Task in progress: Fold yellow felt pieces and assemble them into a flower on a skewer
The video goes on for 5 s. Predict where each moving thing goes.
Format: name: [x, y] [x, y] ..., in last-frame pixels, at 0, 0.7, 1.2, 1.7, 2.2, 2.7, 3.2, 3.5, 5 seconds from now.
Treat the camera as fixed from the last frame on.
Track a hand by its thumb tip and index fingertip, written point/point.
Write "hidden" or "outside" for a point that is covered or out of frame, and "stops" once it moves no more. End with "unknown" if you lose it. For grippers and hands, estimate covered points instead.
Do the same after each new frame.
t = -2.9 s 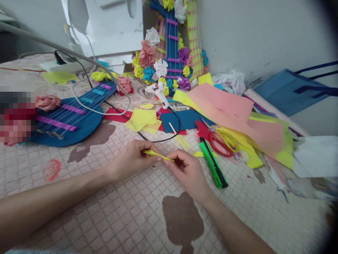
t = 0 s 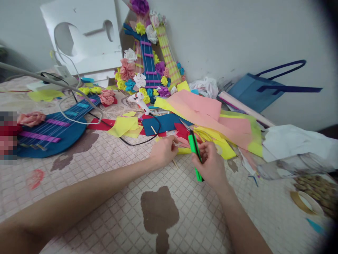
folded yellow felt strip: [184, 150] [173, 152] stops
green utility knife: [196, 155] [181, 146] [185, 160] stops
yellow felt square: [123, 126] [128, 126] [132, 136] [141, 154] [144, 158] [141, 162] [143, 160] [143, 159] [144, 157]
left hand: [174, 149]/[177, 145] [127, 137]/[129, 132] [125, 145]/[123, 150] [129, 162]/[134, 163] [135, 174]/[138, 167] [133, 169]/[137, 170] [133, 169]/[133, 172] [136, 167]/[137, 169] [137, 166]/[137, 168]
right hand: [195, 155]/[200, 150] [173, 156]/[173, 155] [145, 159]/[141, 150] [151, 158]/[147, 161] [151, 165]/[147, 169] [151, 171]/[146, 174] [148, 172]/[147, 174] [148, 170]/[147, 172] [149, 168]/[147, 170]

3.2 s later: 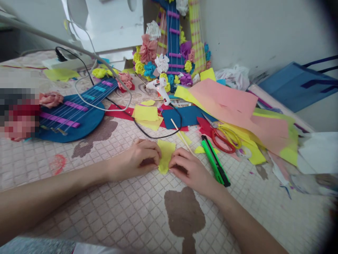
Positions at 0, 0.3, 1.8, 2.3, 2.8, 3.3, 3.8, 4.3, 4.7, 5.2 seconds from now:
left hand: [156, 165]/[156, 168] [158, 163]/[159, 165] [158, 161]/[159, 164] [158, 161]/[159, 164] [160, 162]/[162, 165] [160, 174]/[162, 164] [161, 165]/[161, 163] [160, 161]/[162, 162] [163, 164]/[162, 164] [161, 168]/[162, 160]
right hand: [172, 169]/[171, 172] [171, 167]/[171, 169] [171, 165]/[171, 168] [172, 165]/[171, 167] [171, 166]/[168, 167] [171, 173]/[169, 167] [164, 168]/[167, 167] [166, 168]/[168, 166] [173, 165]/[170, 164] [180, 155]/[176, 152]

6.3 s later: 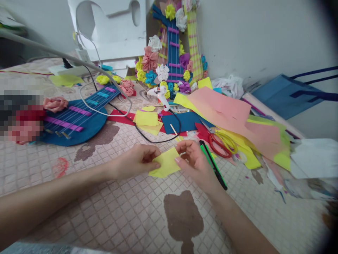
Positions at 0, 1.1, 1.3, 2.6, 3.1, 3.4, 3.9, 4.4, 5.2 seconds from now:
left hand: [162, 167]/[161, 167] [156, 155]/[161, 142] [163, 174]/[168, 159] [160, 167]/[160, 170] [162, 165]/[163, 166] [159, 163]/[159, 166] stops
right hand: [177, 159]/[178, 147] [180, 163]/[176, 160] [176, 164]/[174, 167] [174, 171]/[172, 174] [175, 168]/[173, 171] [174, 167]/[171, 170] stops

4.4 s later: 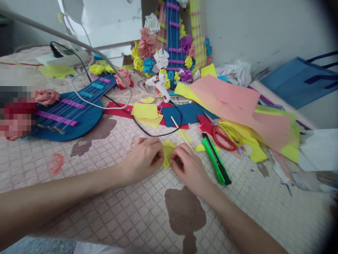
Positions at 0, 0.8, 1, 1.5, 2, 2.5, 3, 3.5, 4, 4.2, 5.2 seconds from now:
left hand: [159, 156]/[160, 159] [159, 157]/[160, 160] [159, 157]/[159, 160] [159, 157]/[159, 159] [160, 157]/[160, 160] [159, 157]/[160, 159] [160, 157]/[160, 159] [161, 157]/[162, 158] [162, 161]/[163, 160] [161, 164]/[163, 160] [159, 158]/[165, 159]
right hand: [174, 160]/[173, 162] [174, 160]/[173, 162] [174, 160]/[174, 162] [175, 161]/[174, 162] [174, 160]/[174, 163] [174, 161]/[173, 163] [174, 160]/[173, 162] [174, 160]/[172, 161] [172, 163]/[171, 162] [172, 165]/[170, 161] [169, 165]/[170, 161]

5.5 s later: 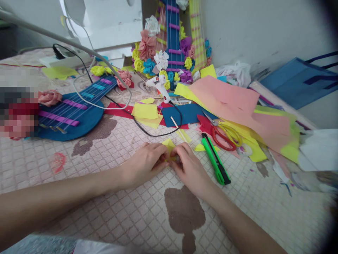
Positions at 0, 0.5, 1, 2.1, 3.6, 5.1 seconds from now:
yellow felt square: [170, 147] [169, 152] [168, 153] [171, 154] [166, 153] [167, 155]
left hand: [166, 162]/[165, 162] [164, 163]/[166, 160] [158, 151]/[164, 149] [159, 150]/[165, 148] [163, 161]/[164, 146] [156, 149]/[159, 156]
right hand: [174, 161]/[173, 159] [181, 156]/[178, 156] [185, 152]/[174, 147] [177, 146]/[175, 144] [179, 153]/[175, 155] [179, 159]/[175, 162]

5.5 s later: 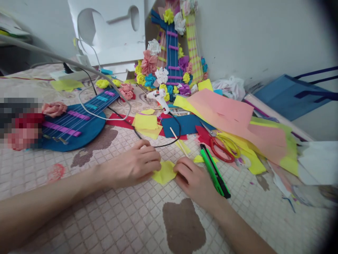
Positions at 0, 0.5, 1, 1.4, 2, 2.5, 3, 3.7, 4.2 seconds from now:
yellow felt square: [165, 172] [170, 166] [165, 168] stops

